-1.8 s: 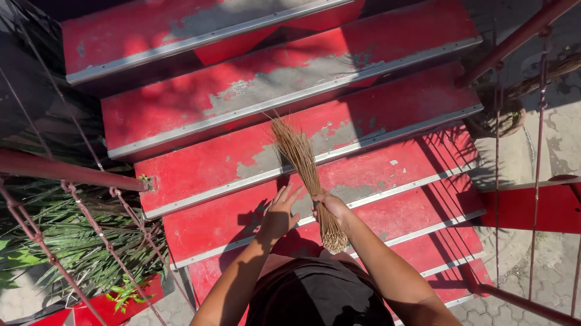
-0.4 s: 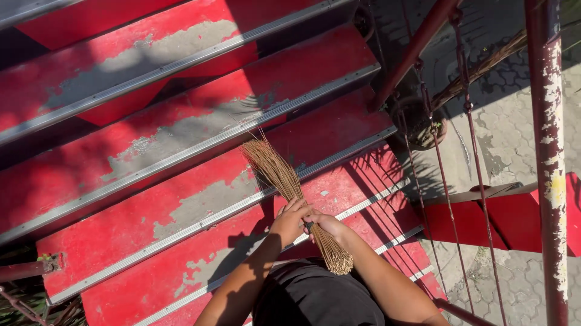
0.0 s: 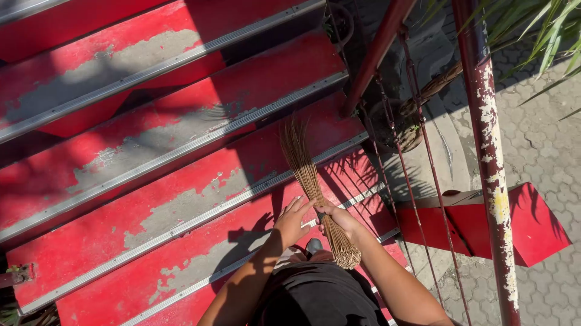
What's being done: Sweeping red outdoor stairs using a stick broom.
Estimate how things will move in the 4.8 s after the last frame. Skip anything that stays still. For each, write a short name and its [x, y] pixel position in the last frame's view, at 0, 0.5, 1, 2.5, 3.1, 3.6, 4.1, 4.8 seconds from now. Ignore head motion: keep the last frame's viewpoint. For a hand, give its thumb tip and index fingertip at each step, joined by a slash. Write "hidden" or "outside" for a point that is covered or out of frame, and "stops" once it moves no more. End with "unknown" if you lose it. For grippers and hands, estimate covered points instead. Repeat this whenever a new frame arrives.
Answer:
stick broom: [313, 190] [327, 185] [356, 166] [334, 204] [332, 250] [371, 251] [368, 249] [352, 264]
left hand: [309, 228]/[314, 198] [320, 219]/[325, 187] [353, 196]/[356, 163] [330, 235]/[337, 202] [315, 277]/[335, 264] [351, 268]/[344, 252] [382, 301]/[368, 278] [356, 302]/[347, 289]
right hand: [319, 208]/[320, 198] [340, 203]/[338, 206] [362, 179]/[360, 175] [336, 216]/[333, 210] [338, 276]/[326, 274] [364, 262]/[359, 260] [367, 255]/[363, 263] [349, 281]/[350, 273]

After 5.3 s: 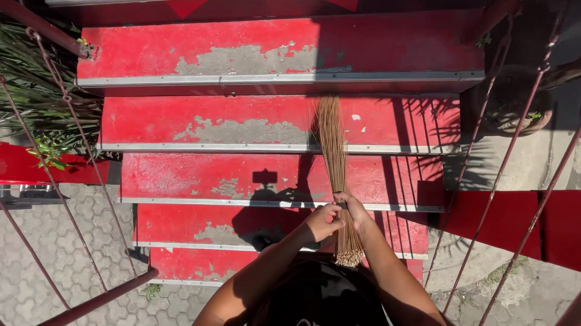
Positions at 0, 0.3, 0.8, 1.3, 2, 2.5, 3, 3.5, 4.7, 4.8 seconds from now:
stick broom: [338, 179] [297, 181] [227, 180] [217, 174] [153, 163] [115, 157] [87, 165] [68, 158] [93, 199] [101, 200]
left hand: [345, 224]/[339, 209] [300, 221]/[296, 207] [232, 222]/[229, 209] [201, 205]/[207, 199] [149, 196]/[151, 176] [113, 175]/[119, 163] [92, 183]/[94, 171] [52, 188]/[63, 172] [100, 212]/[114, 203] [111, 206]/[118, 199]
right hand: [335, 197]/[331, 199] [295, 195]/[292, 198] [232, 190]/[231, 189] [217, 179]/[211, 184] [163, 169]/[159, 174] [108, 153]/[100, 164] [93, 165]/[94, 170] [81, 163]/[92, 161] [84, 221]/[90, 227] [96, 231]/[108, 232]

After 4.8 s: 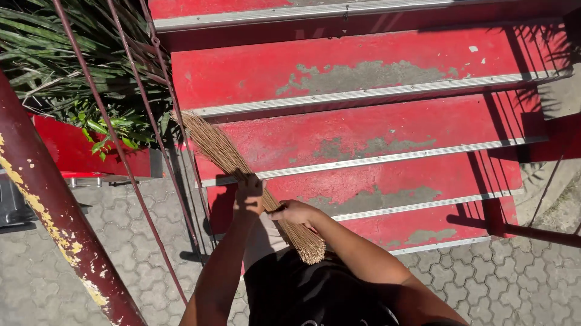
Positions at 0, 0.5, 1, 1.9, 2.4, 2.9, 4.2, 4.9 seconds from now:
stick broom: [252, 186] [316, 188] [317, 203] [320, 205] [347, 204] [402, 198] [534, 171] [580, 162]
left hand: [257, 193]/[262, 183] [314, 220]/[324, 197] [320, 226]/[323, 199] [324, 244]/[338, 228] [339, 233]/[353, 215] [402, 227]/[418, 200] [524, 195]/[542, 176] outside
right hand: [274, 223]/[280, 223] [321, 212]/[318, 210] [327, 220]/[326, 219] [332, 249]/[342, 225] [348, 243]/[356, 219] [422, 223]/[411, 216] [543, 200]/[530, 190] outside/[569, 182]

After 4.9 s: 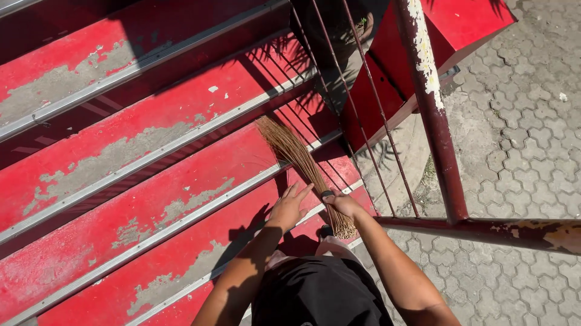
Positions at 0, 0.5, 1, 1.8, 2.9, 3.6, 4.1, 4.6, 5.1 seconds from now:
stick broom: [310, 175] [310, 178] [289, 185] [182, 266] outside outside outside outside outside
left hand: [306, 211]/[312, 183] [325, 205]/[330, 175] [294, 226]/[292, 195] [201, 303]/[195, 277] outside outside outside outside outside
right hand: [321, 204]/[316, 195] [330, 200]/[330, 189] [306, 207]/[300, 205] [202, 279]/[200, 290] outside outside outside outside outside

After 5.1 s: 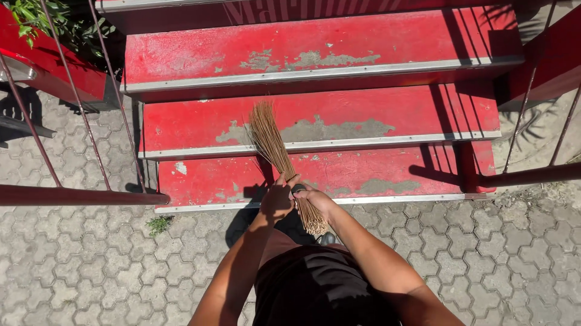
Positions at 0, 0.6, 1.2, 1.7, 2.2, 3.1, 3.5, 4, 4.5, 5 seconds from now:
stick broom: [285, 169] [342, 160] [388, 148] [395, 145] [477, 147] [512, 153] [538, 184] [461, 222] [429, 216] [375, 229]
left hand: [295, 203]/[300, 176] [341, 190]/[351, 164] [379, 177]/[397, 157] [411, 177]/[428, 152] [468, 179]/[485, 153] [514, 200]/[538, 172] [517, 251]/[540, 215] [454, 296]/[469, 264] [435, 268]/[448, 234] [411, 265]/[422, 233]
right hand: [299, 196]/[304, 183] [352, 187]/[352, 175] [387, 177]/[391, 170] [421, 175]/[416, 167] [479, 176]/[479, 167] [493, 182]/[491, 175] [501, 201]/[503, 198] [447, 242]/[445, 240] [434, 233]/[431, 236] [407, 240]/[403, 248]

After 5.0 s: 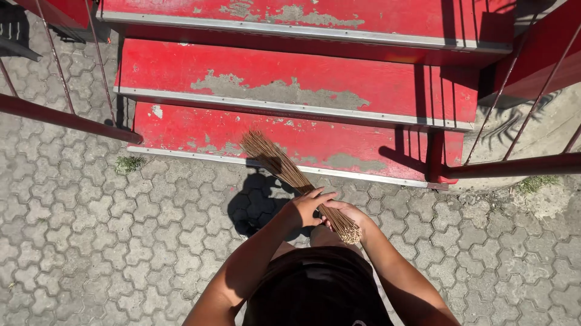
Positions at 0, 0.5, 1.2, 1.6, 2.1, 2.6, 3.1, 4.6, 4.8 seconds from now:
stick broom: [300, 186] [234, 166] [101, 136] [114, 95] outside outside outside hidden hidden
left hand: [319, 221]/[335, 193] [240, 211]/[250, 180] [118, 162]/[102, 133] [120, 96]/[122, 84] outside outside outside unknown
right hand: [327, 200]/[322, 207] [257, 178]/[251, 183] [135, 151]/[130, 156] [117, 89]/[111, 100] outside outside outside unknown

